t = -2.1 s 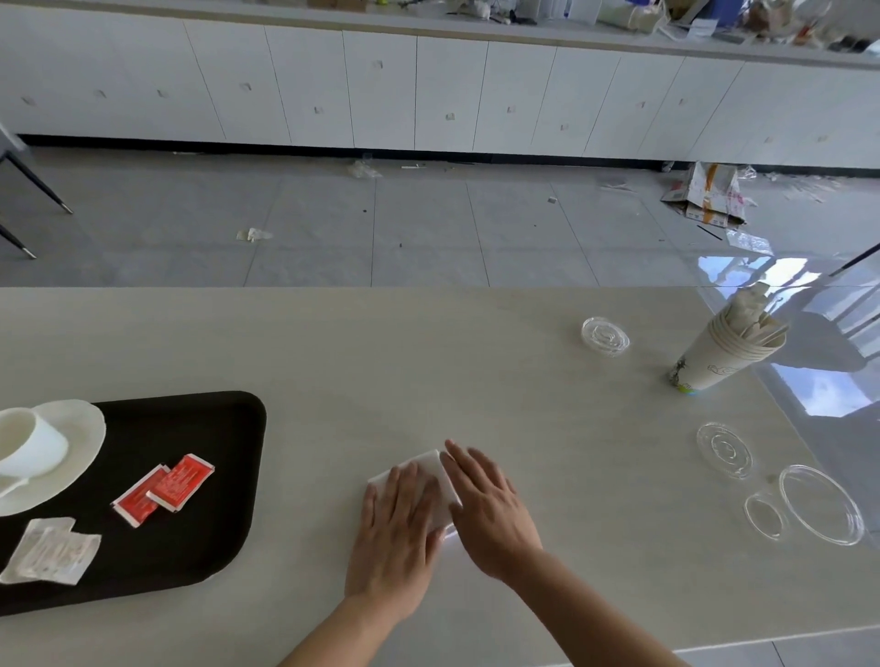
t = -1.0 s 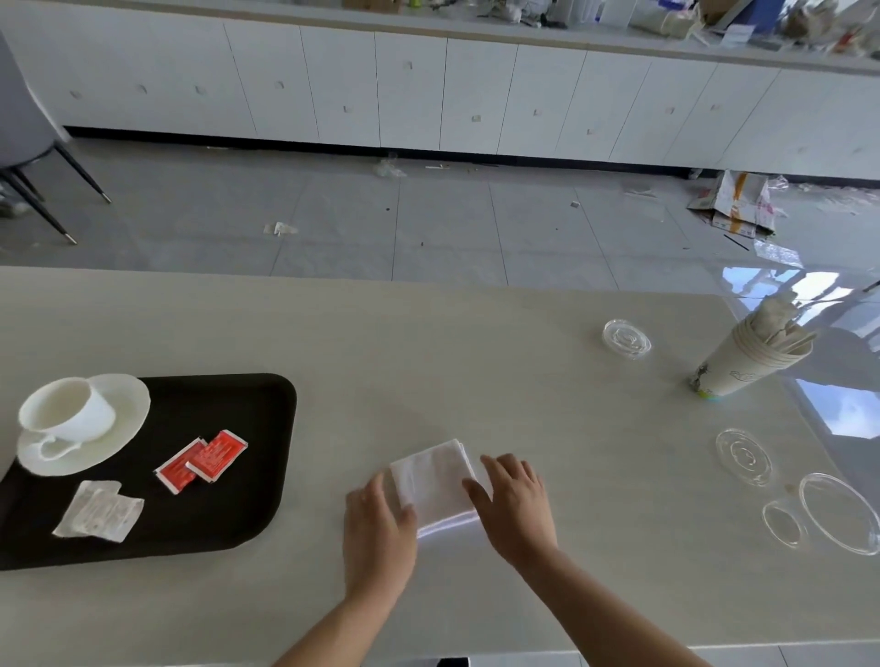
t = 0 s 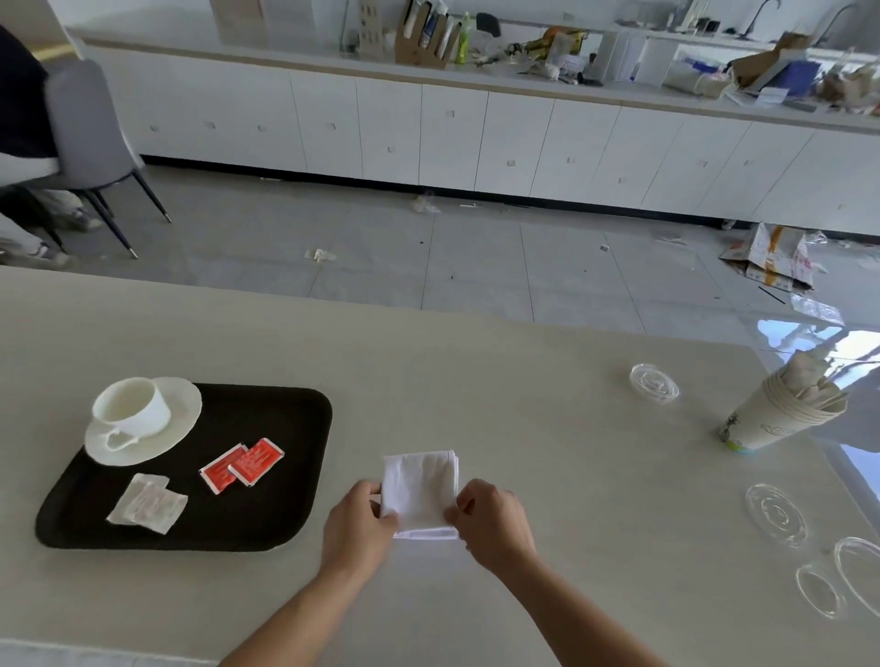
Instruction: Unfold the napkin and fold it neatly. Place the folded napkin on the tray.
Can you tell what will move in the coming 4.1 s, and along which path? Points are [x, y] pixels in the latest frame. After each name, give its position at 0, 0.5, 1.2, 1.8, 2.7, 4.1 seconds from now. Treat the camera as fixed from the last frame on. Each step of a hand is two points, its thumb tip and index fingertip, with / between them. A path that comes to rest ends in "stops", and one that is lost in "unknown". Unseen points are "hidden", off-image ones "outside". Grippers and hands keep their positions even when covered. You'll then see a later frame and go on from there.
white cloth napkin: [421, 494] [328, 451] [264, 399] [260, 412] [267, 419] [257, 419]
red sugar packet: [221, 469] [221, 469] [221, 469] [221, 469] [221, 469] [197, 495]
left hand: [388, 515]/[388, 499] [305, 484]/[302, 445] [235, 412]/[249, 397] [226, 431]/[243, 421] [243, 447]/[252, 411] [119, 513]/[115, 492]
right hand: [455, 511]/[460, 515] [369, 468]/[374, 472] [293, 420]/[297, 422] [293, 434]/[293, 440] [295, 434]/[309, 407] [181, 488]/[192, 475]

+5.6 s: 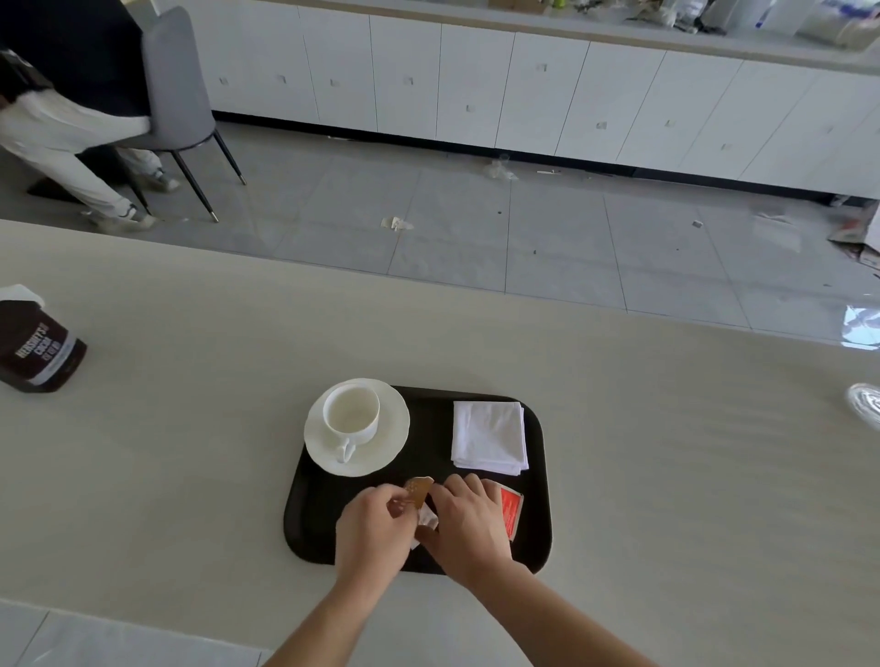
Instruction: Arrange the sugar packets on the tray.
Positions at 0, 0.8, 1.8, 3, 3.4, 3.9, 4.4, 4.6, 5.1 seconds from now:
brown and white sugar packet: [418, 492] [413, 505] [396, 506] [405, 514] [426, 528] hidden hidden hidden hidden
brown and white sugar packet: [426, 520] [426, 520] [422, 520] [444, 506] [461, 501] [430, 528] [432, 529] stops
left hand: [420, 497]/[416, 497] [415, 515]/[406, 485] [385, 509]/[381, 493] [398, 534]/[406, 495] [418, 500]/[412, 503] [412, 516]/[412, 505] [421, 518]/[415, 500] [427, 517]/[425, 504] [448, 528]/[426, 489]
right hand: [412, 522]/[426, 498] [476, 529]/[464, 516] [443, 514]/[438, 507] [473, 485]/[471, 497] [490, 487]/[487, 489] [442, 503]/[442, 498] [442, 495]/[439, 491] [443, 492]/[438, 488] [496, 525]/[503, 495]

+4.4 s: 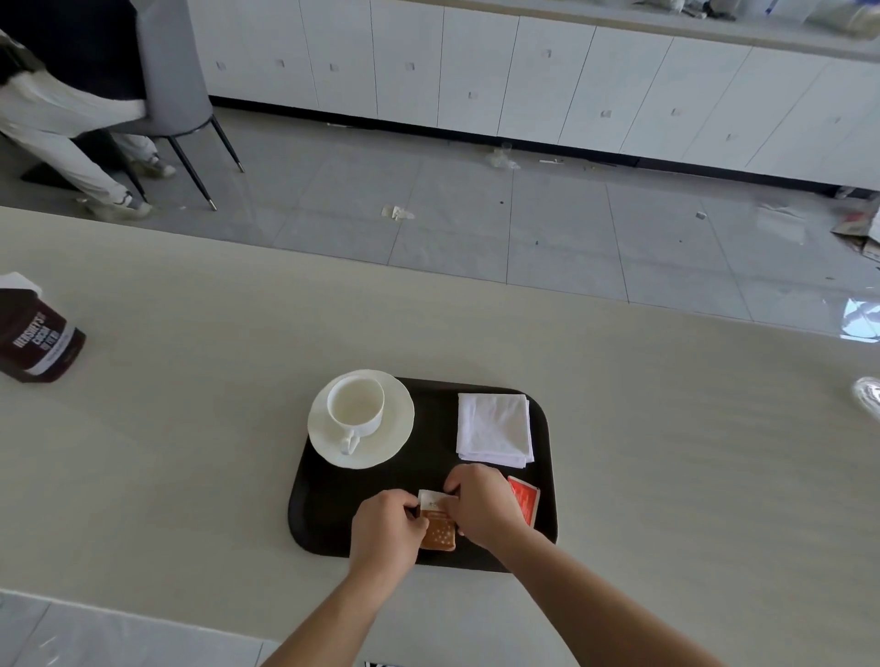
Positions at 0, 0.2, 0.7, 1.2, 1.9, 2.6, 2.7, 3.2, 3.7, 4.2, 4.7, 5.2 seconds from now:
red sugar packet: [525, 501] [525, 501] [520, 502] [529, 510] [486, 536] [486, 536] [486, 536] hidden hidden hidden hidden hidden
red sugar packet: [495, 521] [495, 521] [495, 521] [495, 521] [505, 510] [489, 519] [476, 520] [478, 525] [479, 528] [478, 525] [479, 523] [469, 518]
left hand: [426, 510]/[420, 492] [433, 510]/[430, 496] [454, 521]/[431, 481] [448, 521]/[427, 485] [448, 521]/[428, 486] [447, 521]/[427, 486] [448, 521]/[427, 485] [451, 522]/[428, 486] [432, 511]/[410, 482] [442, 512]/[439, 501] [429, 505]/[408, 477] [427, 505]/[426, 489]
right hand: [448, 487]/[444, 484] [449, 484]/[443, 480] [501, 518]/[509, 488] [524, 506]/[528, 502] [508, 520]/[506, 497] [511, 507]/[500, 501] [480, 498]/[479, 493] [466, 531]/[477, 494] [480, 510]/[483, 484] [474, 506]/[475, 481] [474, 503]/[477, 478] [452, 510]/[455, 480]

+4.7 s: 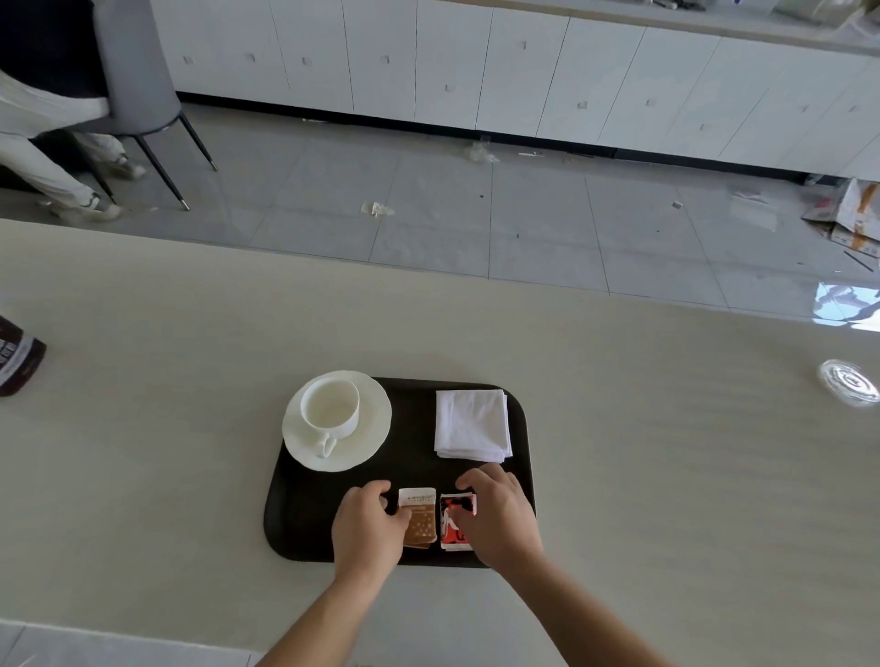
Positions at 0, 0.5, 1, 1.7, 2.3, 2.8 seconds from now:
left hand: [408, 504]/[387, 477] [406, 504]/[405, 489] [420, 504]/[423, 508] [436, 517]/[433, 487] [428, 514]/[418, 484] [427, 512]/[416, 480]
right hand: [453, 501]/[456, 475] [432, 509]/[434, 478] [427, 506]/[425, 486] [462, 517]/[464, 480] stops

